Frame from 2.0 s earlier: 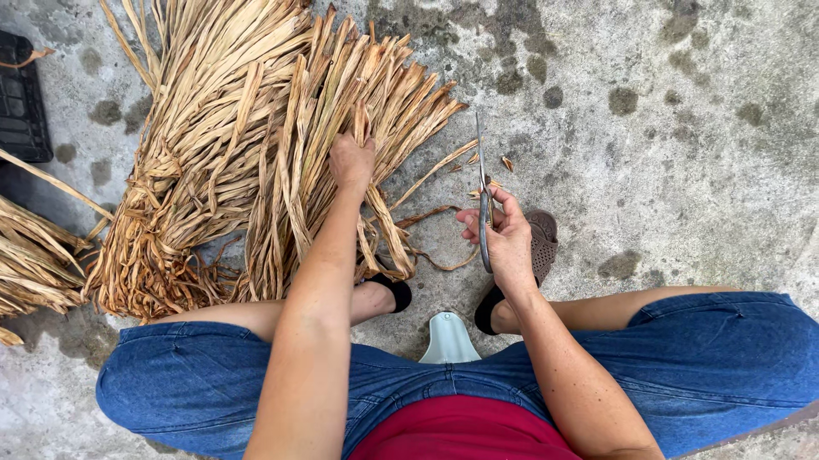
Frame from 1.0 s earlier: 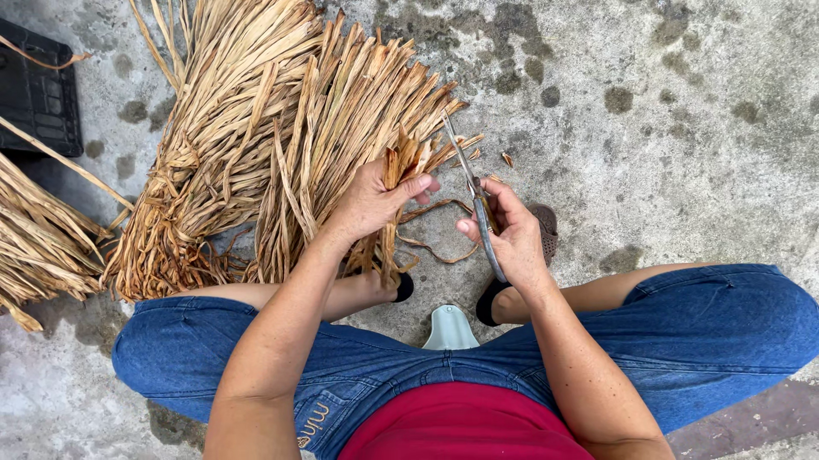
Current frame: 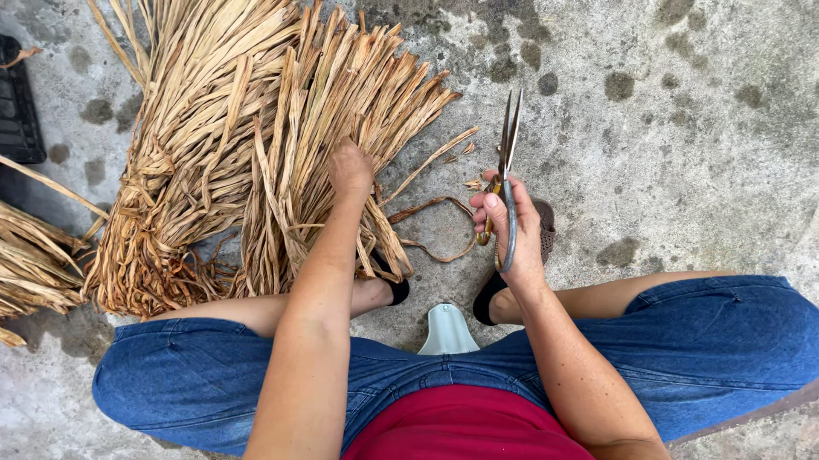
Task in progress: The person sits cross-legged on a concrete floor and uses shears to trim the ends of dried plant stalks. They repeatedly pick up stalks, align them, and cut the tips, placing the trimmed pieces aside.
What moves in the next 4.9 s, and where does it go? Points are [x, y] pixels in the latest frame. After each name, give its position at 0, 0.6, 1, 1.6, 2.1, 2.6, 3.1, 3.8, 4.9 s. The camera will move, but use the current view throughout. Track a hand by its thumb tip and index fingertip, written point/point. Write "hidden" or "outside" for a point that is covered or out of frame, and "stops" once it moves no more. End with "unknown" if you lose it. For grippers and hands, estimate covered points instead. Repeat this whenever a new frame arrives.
metal shears: [502, 179] [503, 172] [543, 165] [488, 200] [501, 189] [503, 182] [496, 181] [597, 174] [541, 195]
handful of dried stalks: [365, 192] [380, 186] [422, 231] [404, 201] [361, 188] [297, 186] [305, 182] [415, 225] [436, 218]
left hand: [370, 151]/[351, 141] [399, 164]/[396, 164] [445, 236]/[439, 224] [435, 209]/[434, 182] [376, 158]/[380, 153] [294, 142]/[286, 142] [307, 143]/[291, 136] [430, 237]/[424, 214] [464, 223]/[466, 208]
right hand: [489, 194]/[487, 175] [480, 188]/[487, 169] [499, 184]/[519, 158] [452, 225]/[471, 193] [467, 212]/[480, 189] [471, 204]/[480, 184] [466, 202]/[474, 184] [527, 188]/[568, 159] [479, 212]/[515, 179]

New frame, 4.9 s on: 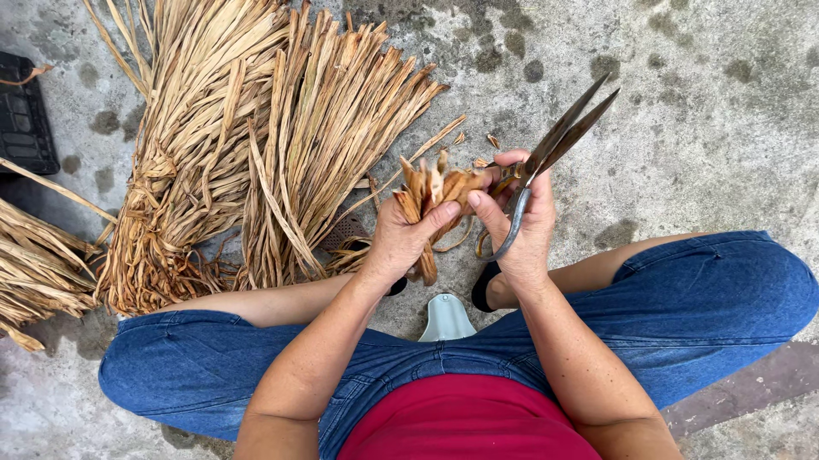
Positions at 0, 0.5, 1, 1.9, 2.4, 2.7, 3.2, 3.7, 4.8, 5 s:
metal shears: [527, 174] [454, 203] [456, 203] [457, 206] [457, 207] [460, 207] [487, 187] [468, 183] [710, 161] [768, 155]
handful of dried stalks: [427, 204] [394, 191] [400, 190] [400, 191] [400, 193] [403, 193] [416, 194] [443, 190] [593, 114] [623, 99]
left hand: [456, 208]/[458, 194] [414, 180]/[413, 164] [426, 186]/[426, 176] [426, 188]/[426, 178] [427, 190]/[427, 180] [428, 191]/[426, 177] [440, 193]/[441, 179] [460, 222]/[448, 145] [356, 179]/[358, 178] [462, 221]/[516, 210]
right hand: [469, 195]/[501, 159] [423, 234]/[453, 180] [426, 236]/[453, 188] [428, 237]/[449, 204] [428, 246]/[452, 197] [432, 240]/[450, 210] [445, 215]/[462, 184] [431, 226]/[461, 169] unknown

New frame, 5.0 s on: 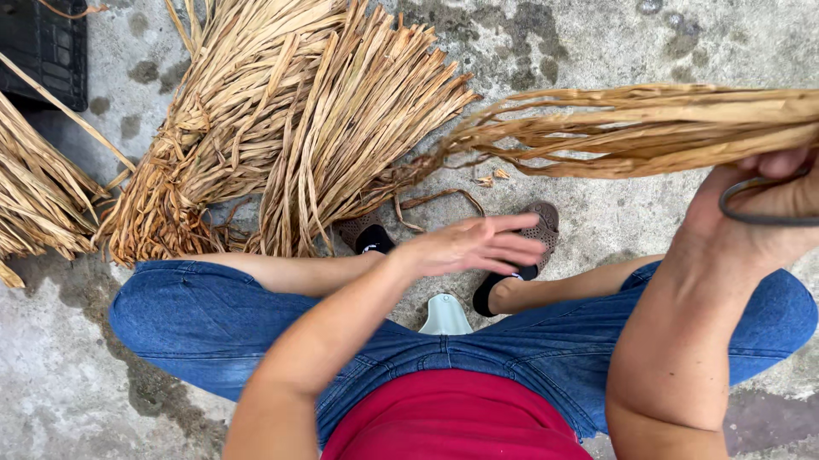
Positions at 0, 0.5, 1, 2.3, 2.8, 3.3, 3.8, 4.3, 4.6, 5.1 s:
metal shears: [774, 198] [716, 263] [609, 222] [530, 181] [504, 182] [496, 188] [512, 178] [493, 188] stops
handful of dried stalks: [646, 130] [568, 168] [363, 67] [404, 71] [388, 71] [405, 106] [395, 99] [404, 116] [409, 119] [376, 97]
left hand: [484, 217]/[532, 219] [427, 45]/[441, 38] outside [436, 87]/[447, 99] [390, 92]/[412, 94] [414, 134]/[421, 154] [388, 84]/[412, 137] [416, 111]/[428, 158] [423, 125]/[424, 175] [375, 96]/[408, 105]
right hand: outside/[793, 181] [737, 216]/[721, 214] [616, 200]/[626, 195] [504, 217]/[521, 165] [494, 226]/[483, 176] [477, 238]/[482, 185] [507, 212]/[486, 181] [481, 230]/[474, 186] [478, 232]/[473, 188] [491, 218]/[475, 197]

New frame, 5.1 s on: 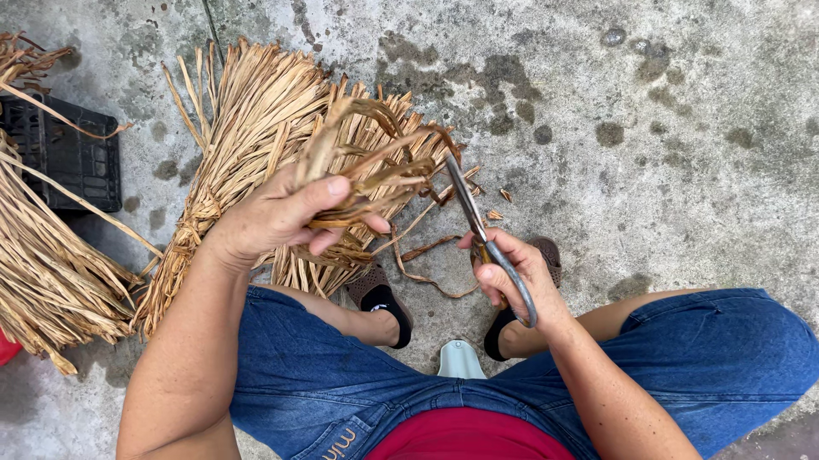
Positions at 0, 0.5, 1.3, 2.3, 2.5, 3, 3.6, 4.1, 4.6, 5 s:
metal shears: [482, 238] [466, 231] [466, 246] [454, 264] [456, 266] [457, 260] [458, 257] [518, 224] [442, 255] [435, 244]
handful of dried stalks: [348, 181] [308, 175] [292, 172] [355, 180] [357, 183] [361, 180] [376, 181] [323, 171] [270, 172] [280, 178]
left hand: [343, 184]/[381, 179] [280, 176]/[332, 167] [261, 184]/[307, 158] [374, 210]/[386, 229] [376, 207]/[387, 228] [384, 194]/[387, 223] [401, 198]/[396, 224] [338, 164]/[366, 180] [252, 164]/[296, 154] [264, 186]/[310, 179]
right hand: [478, 268]/[464, 247] [487, 241]/[442, 240] [472, 276]/[443, 253] [445, 314]/[432, 264] [436, 313]/[438, 256] [431, 301]/[452, 238] [436, 294]/[454, 245] [504, 244]/[490, 225] [450, 265]/[423, 263] [449, 251]/[412, 253]

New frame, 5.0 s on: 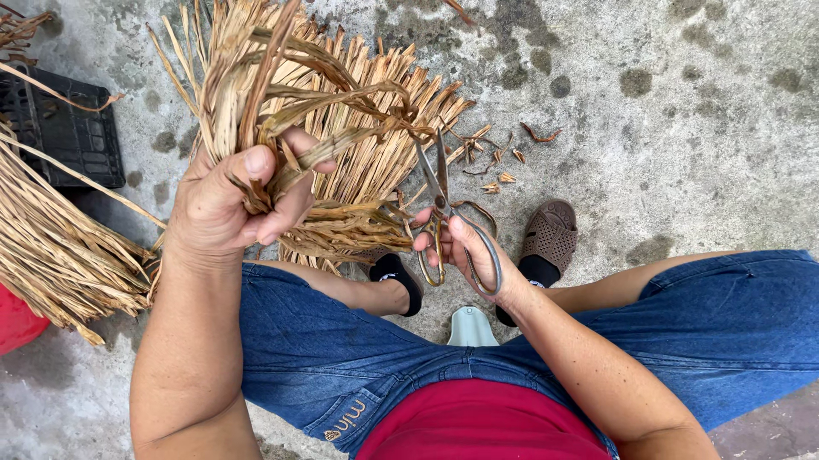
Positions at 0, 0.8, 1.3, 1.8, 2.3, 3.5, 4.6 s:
metal shears: [443, 211] [437, 240] [452, 211] [474, 188] [481, 184] [441, 209] [426, 210]
handful of dried stalks: [271, 147] [270, 156] [297, 175] [300, 173] [274, 167] [249, 162] [269, 164]
left hand: [254, 157]/[304, 147] [245, 180]/[296, 170] [283, 204]/[325, 201] [283, 208]/[322, 206] [247, 199]/[286, 173] [211, 190]/[273, 192] [240, 195]/[300, 200]
right hand: [458, 219]/[419, 221] [467, 251]/[422, 259] [487, 221]/[428, 227] [476, 201]/[449, 192] [486, 202]/[457, 197] [457, 217]/[418, 224] [451, 204]/[406, 227]

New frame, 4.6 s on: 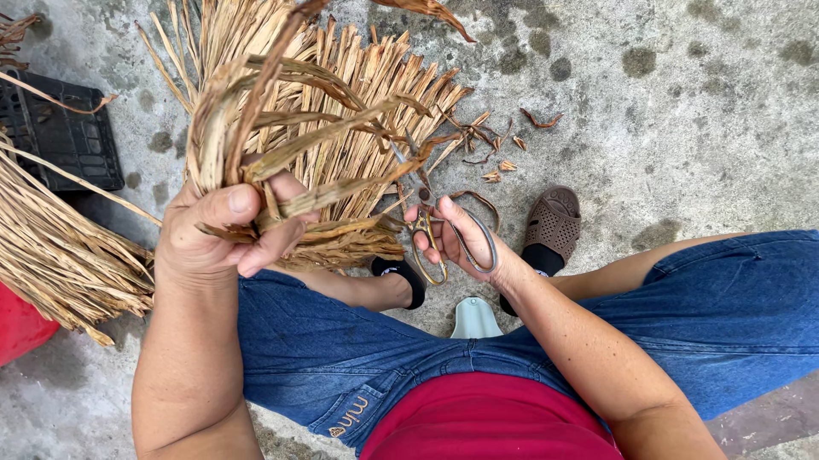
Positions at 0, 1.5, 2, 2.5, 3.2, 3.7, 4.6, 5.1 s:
metal shears: [426, 202] [428, 201] [434, 191] [431, 188] [455, 190] [424, 201] [468, 165] [443, 152]
handful of dried stalks: [262, 164] [305, 169] [312, 172] [340, 184] [312, 174] [303, 181] [291, 170] [419, 143]
left hand: [234, 197]/[297, 199] [293, 196]/[340, 190] [306, 201]/[350, 195] [342, 219]/[384, 232] [311, 204]/[350, 197] [299, 211]/[343, 208] [186, 60]/[259, 69] unknown
right hand: [451, 195]/[407, 220] [456, 191]/[408, 219] [465, 185]/[418, 211] [473, 174]/[414, 207] [471, 189]/[442, 207] [446, 197]/[404, 218] [433, 215]/[451, 160] [385, 156]/[407, 117]

